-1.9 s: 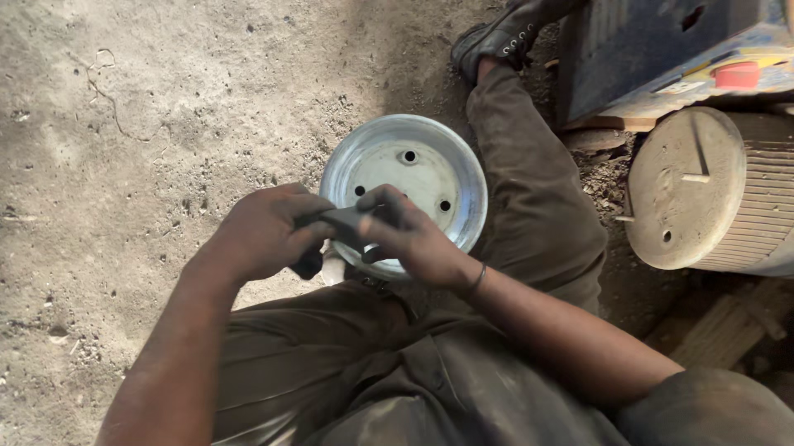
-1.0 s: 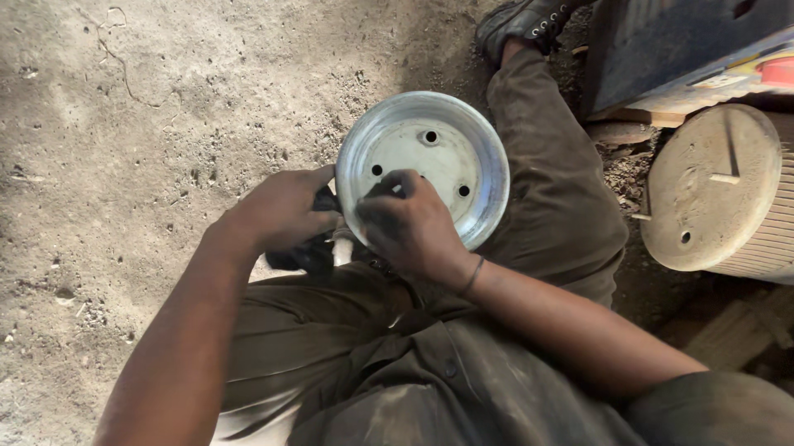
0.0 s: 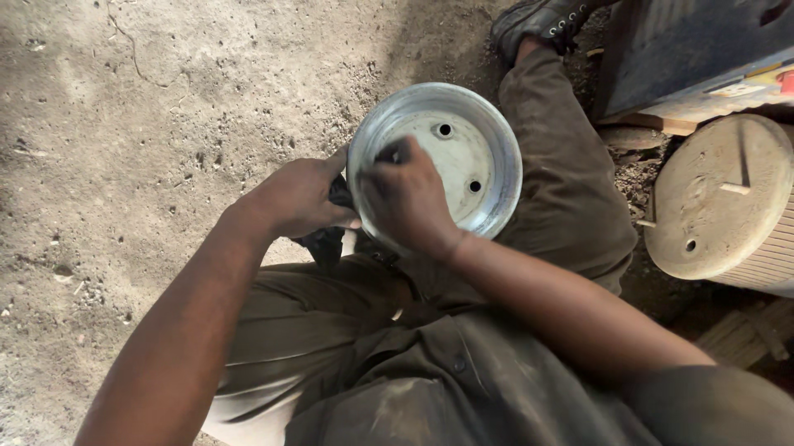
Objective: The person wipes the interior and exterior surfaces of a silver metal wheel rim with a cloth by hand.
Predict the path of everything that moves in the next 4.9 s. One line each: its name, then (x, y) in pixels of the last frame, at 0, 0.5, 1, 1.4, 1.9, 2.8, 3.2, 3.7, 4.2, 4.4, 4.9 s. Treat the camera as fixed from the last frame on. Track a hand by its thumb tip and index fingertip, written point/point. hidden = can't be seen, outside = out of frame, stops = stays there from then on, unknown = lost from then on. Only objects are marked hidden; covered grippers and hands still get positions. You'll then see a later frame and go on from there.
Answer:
small dark scouring cloth: (386, 157) (393, 144) (390, 131) (384, 146) (388, 147) (380, 161) (388, 184) (384, 164) (386, 185) (383, 147) (386, 121)
right hand: (370, 192)/(368, 185) (370, 171)/(372, 163) (376, 159)/(377, 151) (372, 164)/(375, 157) (372, 163)/(375, 156) (375, 160)/(376, 152) (375, 193)/(378, 186) (376, 188)/(378, 173) (381, 209)/(382, 196) (375, 169)/(379, 155) (378, 138)/(380, 129)

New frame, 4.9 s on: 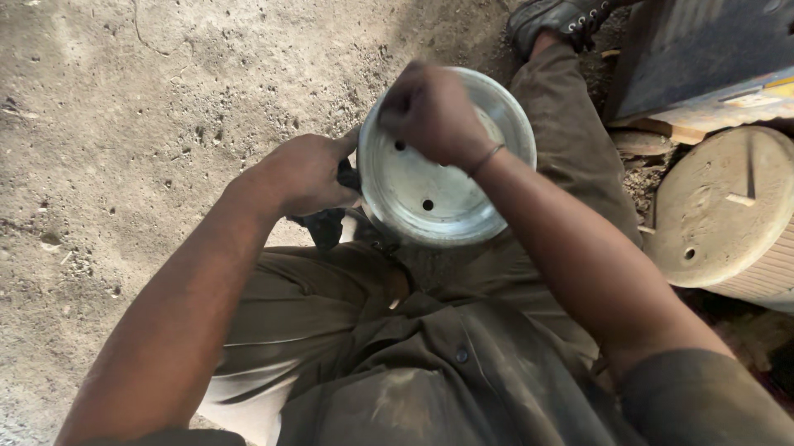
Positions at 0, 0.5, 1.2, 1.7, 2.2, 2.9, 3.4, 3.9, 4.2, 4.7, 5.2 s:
small dark scouring cloth: (397, 104) (407, 189) (403, 198) (418, 204) (407, 189) (411, 187) (398, 163) (403, 173) (401, 165) (410, 187) (404, 181)
left hand: (352, 205)/(363, 127) (351, 203)/(353, 132) (360, 208)/(356, 142) (358, 207)/(360, 136) (358, 207)/(359, 143) (366, 214)/(362, 141) stops
right hand: (387, 120)/(390, 111) (412, 218)/(410, 208) (395, 208)/(395, 199) (395, 211)/(399, 205) (390, 200)/(396, 190) (391, 204)/(393, 198) (393, 177)/(397, 172) (391, 178)/(395, 173) (397, 176)/(401, 171) (389, 197)/(397, 193) (390, 194)/(394, 189)

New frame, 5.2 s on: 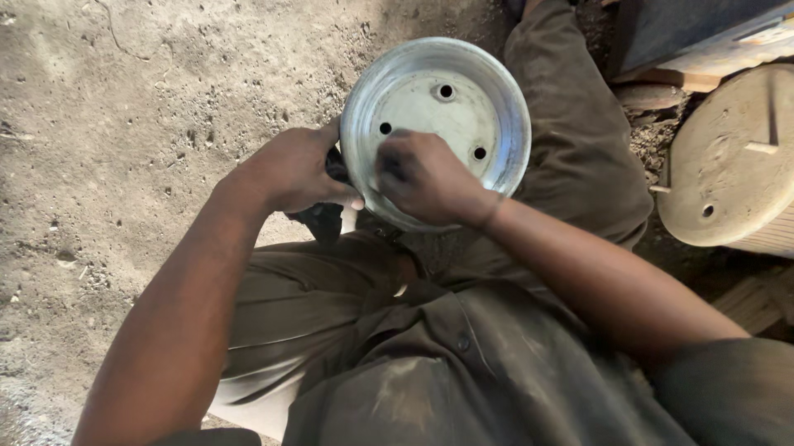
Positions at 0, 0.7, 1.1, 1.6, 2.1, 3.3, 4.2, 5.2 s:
large black cloth: (323, 218) (324, 219) (323, 219) (322, 220) (324, 222) (411, 205) (335, 229) (326, 227)
small dark scouring cloth: (390, 165) (399, 172) (397, 170) (379, 144) (384, 124) (497, 111) (468, 39) (382, 158)
left hand: (357, 204)/(345, 125) (357, 205)/(343, 126) (357, 206)/(346, 123) (355, 209)/(346, 128) (356, 210)/(345, 130) (452, 214)/(427, 203) (366, 168)/(333, 150) (359, 218)/(352, 132)
right hand: (377, 180)/(381, 174) (383, 192)/(382, 186) (379, 189)/(381, 182) (374, 161)/(381, 153) (371, 135)/(375, 129) (488, 113)/(493, 108) (477, 28)/(478, 27) (373, 196)/(371, 181)

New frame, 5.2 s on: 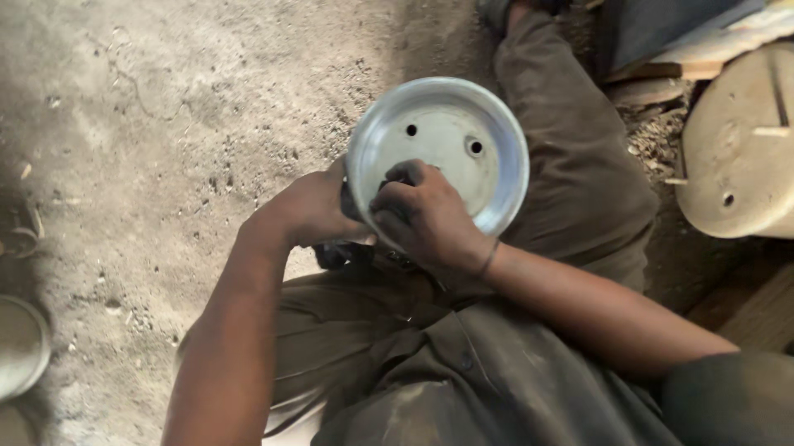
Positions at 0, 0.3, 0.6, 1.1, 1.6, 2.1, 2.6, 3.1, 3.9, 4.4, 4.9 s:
small dark scouring cloth: (388, 186) (390, 186) (389, 196) (382, 188) (387, 195) (374, 179) (390, 204) (378, 173) (374, 171) (388, 189) (388, 189)
right hand: (381, 221)/(378, 207) (380, 214)/(382, 204) (377, 218)/(378, 209) (379, 215)/(379, 206) (381, 223)/(377, 211) (380, 206)/(381, 196) (378, 221)/(379, 209) (380, 207)/(381, 198) (379, 197)/(383, 186) (379, 207)/(383, 197) (376, 205)/(379, 196)

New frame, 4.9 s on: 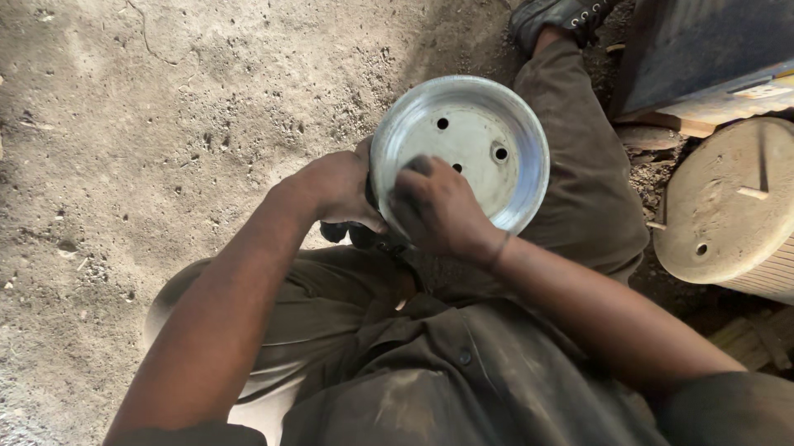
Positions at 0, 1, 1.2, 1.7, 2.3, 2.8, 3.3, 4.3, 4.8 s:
large black cloth: (351, 232) (353, 236) (352, 235) (354, 235) (351, 237) (355, 237) (357, 236) (357, 238) (378, 242)
small dark scouring cloth: (406, 178) (429, 118) (403, 150) (425, 117) (403, 149) (436, 111) (403, 144) (396, 101) (401, 96)
left hand: (379, 234)/(369, 143) (378, 234)/(369, 141) (377, 235)/(371, 147) (380, 235)/(370, 145) (378, 237)/(374, 147) (380, 236)/(370, 145) (380, 235)/(373, 146) (388, 238)/(379, 155) (386, 239)/(373, 188)
right hand: (391, 193)/(395, 185) (404, 129)/(406, 122) (395, 151)/(400, 143) (406, 135)/(410, 131) (396, 162)/(398, 154) (416, 124)/(421, 118) (399, 152)/(401, 142) (381, 119)/(378, 115) (389, 101)/(391, 96)

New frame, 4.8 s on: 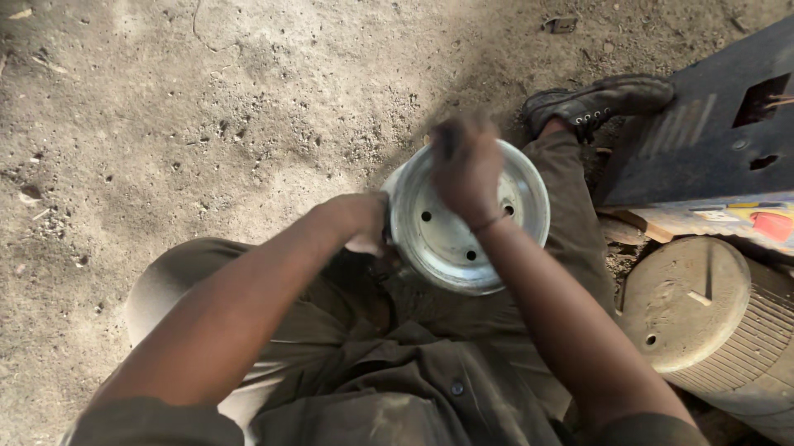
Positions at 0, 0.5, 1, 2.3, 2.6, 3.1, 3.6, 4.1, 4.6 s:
silver metal wheel rim: (468, 214) (466, 215) (463, 213) (456, 214) (456, 212) (450, 209) stops
large black cloth: (370, 260) (349, 267) (346, 268) (342, 266) hidden hidden hidden hidden hidden
small dark scouring cloth: (447, 139) (413, 194) (415, 157) (460, 120) (408, 166) (440, 154) (476, 127) (407, 171) (466, 140)
left hand: (381, 259)/(378, 209) (445, 304)/(388, 239) (446, 291)/(385, 228) (441, 274)/(380, 232) (433, 273)/(381, 230) (417, 276)/(371, 234) (416, 274)/(360, 239) (417, 276)/(368, 244) (416, 274)/(362, 241)
right hand: (435, 139)/(438, 136) (408, 184)/(411, 175) (391, 180)/(397, 179) (446, 115)/(450, 121) (404, 183)/(398, 174) (428, 167)/(429, 151) (449, 154)/(452, 137) (409, 185)/(405, 167) (432, 175)/(436, 158)

